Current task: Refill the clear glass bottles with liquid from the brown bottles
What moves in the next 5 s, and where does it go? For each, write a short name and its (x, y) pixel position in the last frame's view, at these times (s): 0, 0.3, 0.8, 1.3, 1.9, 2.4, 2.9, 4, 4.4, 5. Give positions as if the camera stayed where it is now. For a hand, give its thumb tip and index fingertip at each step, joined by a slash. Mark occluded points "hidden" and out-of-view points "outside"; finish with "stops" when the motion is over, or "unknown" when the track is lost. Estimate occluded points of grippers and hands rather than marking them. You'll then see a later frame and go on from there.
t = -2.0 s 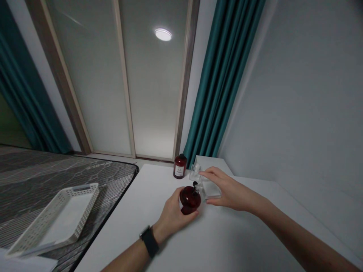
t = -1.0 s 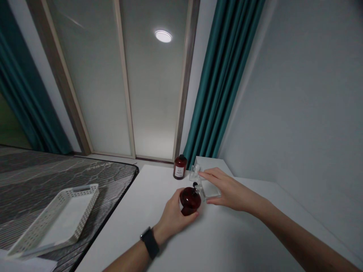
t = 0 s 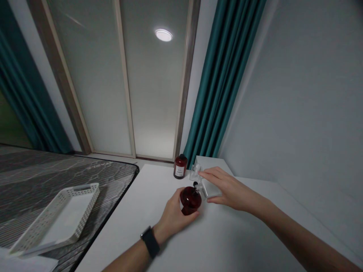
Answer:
right hand: (208, 202)/(195, 174) (207, 201)/(195, 173) (207, 200)/(195, 174) (208, 199)/(195, 174) (208, 197)/(196, 173) (208, 197)/(197, 175) (209, 195)/(196, 174) (208, 192)/(196, 175) (208, 191)/(196, 174) (209, 189)/(196, 175)

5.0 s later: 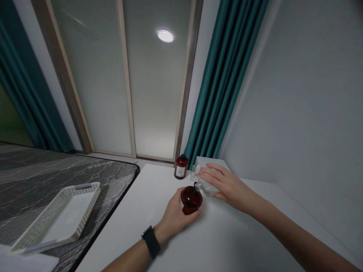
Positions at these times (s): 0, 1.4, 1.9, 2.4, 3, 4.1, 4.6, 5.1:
clear square glass bottle: (209, 185) (207, 183) (206, 181) (205, 180) (205, 180) (210, 186) (214, 187) (210, 194)
right hand: (210, 190)/(197, 175) (210, 185)/(196, 177) (209, 185)/(196, 177) (209, 183)/(196, 177) (209, 182)/(195, 179) (210, 192)/(200, 174) (210, 194)/(215, 177) (209, 197)/(210, 189)

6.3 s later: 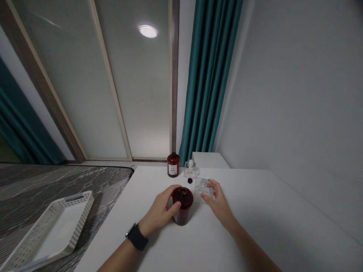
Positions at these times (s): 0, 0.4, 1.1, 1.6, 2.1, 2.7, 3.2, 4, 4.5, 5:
open brown bottle: (183, 206) (185, 209) (185, 208) (185, 208) (185, 208) (187, 192) stops
clear square glass bottle: (204, 187) (198, 182) (186, 172) (183, 168) (178, 163) (177, 162) (187, 166) (188, 165) stops
left hand: (181, 202)/(183, 188) (178, 194)/(184, 191) (180, 171)/(182, 168) (178, 169)/(178, 159) (173, 165)/(173, 155) (174, 164)/(172, 153) (182, 169)/(180, 157) (184, 173)/(184, 153) stops
right hand: (202, 193)/(208, 181) (196, 189)/(202, 174) (184, 181)/(189, 162) (195, 171)/(191, 160) (190, 219)/(179, 195) (185, 198)/(186, 181) (194, 169)/(193, 158) (193, 174)/(192, 159) stops

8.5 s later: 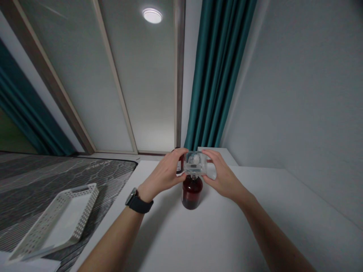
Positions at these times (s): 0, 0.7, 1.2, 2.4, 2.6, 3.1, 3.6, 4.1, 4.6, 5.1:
open brown bottle: (192, 192) (192, 192) (192, 192) (192, 192) (192, 192) (192, 192) (192, 192) (192, 194) (190, 190) (182, 176)
clear square glass bottle: (195, 163) (196, 164) (196, 165) (196, 162) (195, 161) (196, 162) (197, 167) (189, 162) (161, 172) (157, 183)
left hand: (186, 172)/(191, 152) (186, 171)/(193, 154) (187, 172)/(194, 157) (188, 173)/(191, 149) (188, 174)/(189, 149) (187, 173)/(192, 149) (191, 177)/(193, 153) (183, 172)/(181, 153) (157, 181)/(154, 165) (153, 189)/(152, 175)
right hand: (204, 173)/(200, 152) (204, 174)/(199, 153) (204, 175)/(200, 155) (203, 173)/(200, 150) (201, 172)/(199, 151) (202, 171)/(200, 154) (205, 164)/(199, 154) (194, 196)/(191, 163) (192, 194)/(190, 163) (182, 178)/(185, 153)

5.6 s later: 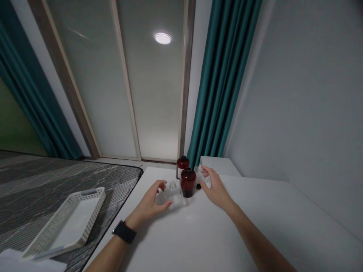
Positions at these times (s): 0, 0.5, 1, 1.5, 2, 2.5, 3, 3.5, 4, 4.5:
clear square glass bottle: (172, 193) (193, 209) (194, 210) (194, 210) (189, 205) (188, 210) (190, 215) (195, 217) stops
white pump head with tube: hidden (228, 196) (227, 193) (227, 193) (227, 205) (213, 213) (204, 211) (200, 208) stops
left hand: (169, 201)/(169, 187) (185, 218)/(187, 199) (186, 218)/(188, 200) (186, 218)/(188, 200) (182, 215)/(184, 193) (186, 221)/(188, 197) (191, 230)/(192, 202) (193, 229)/(194, 200) (193, 225)/(195, 204) (193, 225)/(195, 203)
right hand: (201, 181)/(200, 168) (214, 203)/(208, 201) (226, 196)/(226, 193) (226, 193)/(227, 192) (221, 203)/(221, 202) (208, 213)/(205, 207) (202, 216)/(198, 201) (198, 214)/(201, 190) (200, 215)/(205, 186) (199, 218)/(205, 185)

